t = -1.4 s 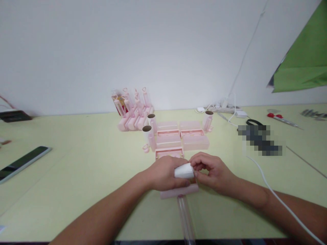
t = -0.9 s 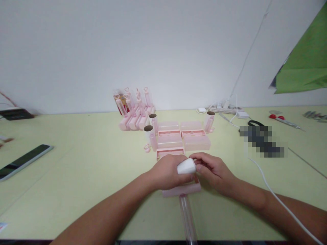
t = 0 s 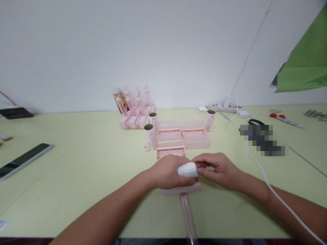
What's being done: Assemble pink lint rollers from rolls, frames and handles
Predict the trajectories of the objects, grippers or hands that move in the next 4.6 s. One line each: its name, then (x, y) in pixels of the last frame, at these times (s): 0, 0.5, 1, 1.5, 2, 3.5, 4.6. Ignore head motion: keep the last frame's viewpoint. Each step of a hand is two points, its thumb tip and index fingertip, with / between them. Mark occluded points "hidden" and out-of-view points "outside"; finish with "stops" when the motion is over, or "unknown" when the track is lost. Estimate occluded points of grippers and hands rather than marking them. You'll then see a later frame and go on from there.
white lint roll: (184, 170) (185, 172) (180, 159) (177, 150) (184, 149) (177, 141) (184, 146)
round pink end cap: (197, 169) (197, 171) (199, 156) (196, 158) hidden (194, 159) (194, 159)
left hand: (193, 185)/(194, 173) (193, 186)/(193, 175) (187, 168)/(186, 162) (184, 150)/(180, 143) (184, 151)/(176, 142) (177, 142)/(169, 137) (182, 148)/(175, 140)
right hand: (199, 171)/(192, 167) (199, 173)/(192, 170) (200, 158)/(200, 160) (197, 163)/(193, 156) (200, 160)/(194, 150) (210, 156)/(202, 153) (204, 161)/(198, 154)

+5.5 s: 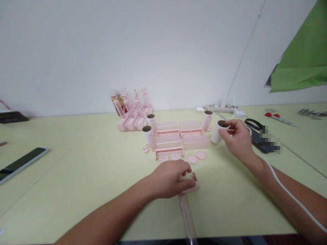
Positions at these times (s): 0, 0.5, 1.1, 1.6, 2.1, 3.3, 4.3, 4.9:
pink roller frame: (188, 189) (187, 187) (182, 163) (181, 169) (188, 182) (188, 147) (206, 152) (200, 150)
clear pink roller handle: (188, 218) (188, 220) (203, 178) (198, 171) (200, 176) (197, 179) hidden (193, 167)
pink heart-shaped handle cap: hidden hidden (220, 189) hidden hidden hidden hidden (208, 170)
left hand: (195, 184)/(190, 175) (195, 195)/(183, 188) (191, 165)/(178, 169) (186, 160)/(185, 164) (192, 182)/(196, 187) (191, 147)/(189, 149) (202, 153)/(199, 150) (188, 168)/(183, 168)
right hand: (221, 130)/(226, 124) (216, 134)/(220, 131) (204, 176)/(197, 168) (204, 174)/(193, 170) (202, 187)/(199, 185) (203, 184)/(201, 180) unknown

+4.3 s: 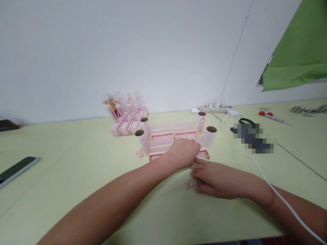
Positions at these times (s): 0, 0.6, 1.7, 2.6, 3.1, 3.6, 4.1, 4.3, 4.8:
clear pink roller handle: hidden (183, 172) (183, 182) (206, 157) (211, 144) (211, 145) (211, 143) (211, 142) (210, 140)
pink heart-shaped handle cap: hidden (201, 174) (199, 177) (216, 141) (219, 138) (218, 142) stops
left hand: (195, 156)/(193, 153) (180, 173)/(175, 173) (196, 191)/(196, 182) (194, 193)/(204, 177) (194, 195)/(201, 184) (194, 198)/(200, 189) (193, 200)/(199, 192) stops

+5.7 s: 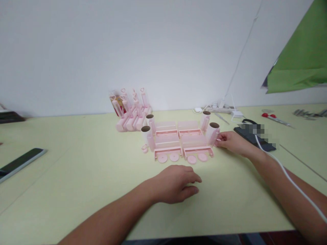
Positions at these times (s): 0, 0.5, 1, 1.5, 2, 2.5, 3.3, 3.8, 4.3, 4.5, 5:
left hand: (196, 193)/(201, 186) (187, 184)/(202, 181) (188, 187)/(201, 187) (188, 189)/(189, 190) (189, 188)/(189, 191) (190, 188)/(189, 190) (191, 189)/(190, 190) stops
right hand: (215, 144)/(220, 144) (229, 126)/(235, 130) (203, 187)/(210, 184) (201, 187)/(202, 185) stops

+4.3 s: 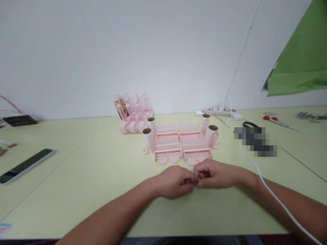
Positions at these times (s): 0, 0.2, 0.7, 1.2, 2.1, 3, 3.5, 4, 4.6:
white lint roll: (211, 135) (211, 135) (211, 135) (211, 135) (210, 135) (215, 134) (216, 135) (219, 135) (191, 162)
left hand: (189, 189)/(189, 191) (190, 189)/(191, 191) (190, 189)/(190, 190) (191, 189)/(195, 188) (192, 189)/(196, 188) (191, 189)/(195, 188) (191, 189)/(195, 188) (192, 173)/(195, 166) (194, 175)/(191, 158)
right hand: (201, 187)/(200, 186) (201, 187)/(201, 186) (201, 186)/(200, 185) (201, 173)/(202, 174) (210, 138)/(210, 127) (225, 126)/(221, 125) (226, 130)/(220, 128) (234, 131)/(229, 122) (201, 162)/(195, 162)

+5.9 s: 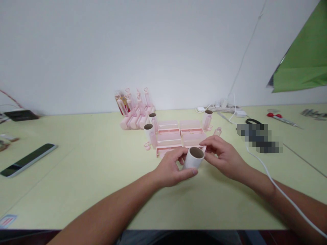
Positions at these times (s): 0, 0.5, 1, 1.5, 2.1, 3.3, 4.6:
white lint roll: (193, 160) (194, 163) (194, 162) (193, 162) (193, 162) (183, 156) (186, 147)
round pink end cap: (203, 149) (202, 150) (200, 152) (198, 154) (199, 153) hidden hidden
left hand: (197, 173)/(194, 156) (198, 176)/(195, 160) (198, 174)/(195, 159) (198, 175)/(195, 159) (198, 175)/(195, 159) (180, 145)/(173, 143) (176, 143)/(174, 141)
right hand: (203, 153)/(200, 147) (207, 157)/(208, 155) (206, 159)/(207, 157) (205, 160)/(205, 158) (206, 160)/(204, 154) (199, 172)/(196, 167) (206, 153)/(211, 153)

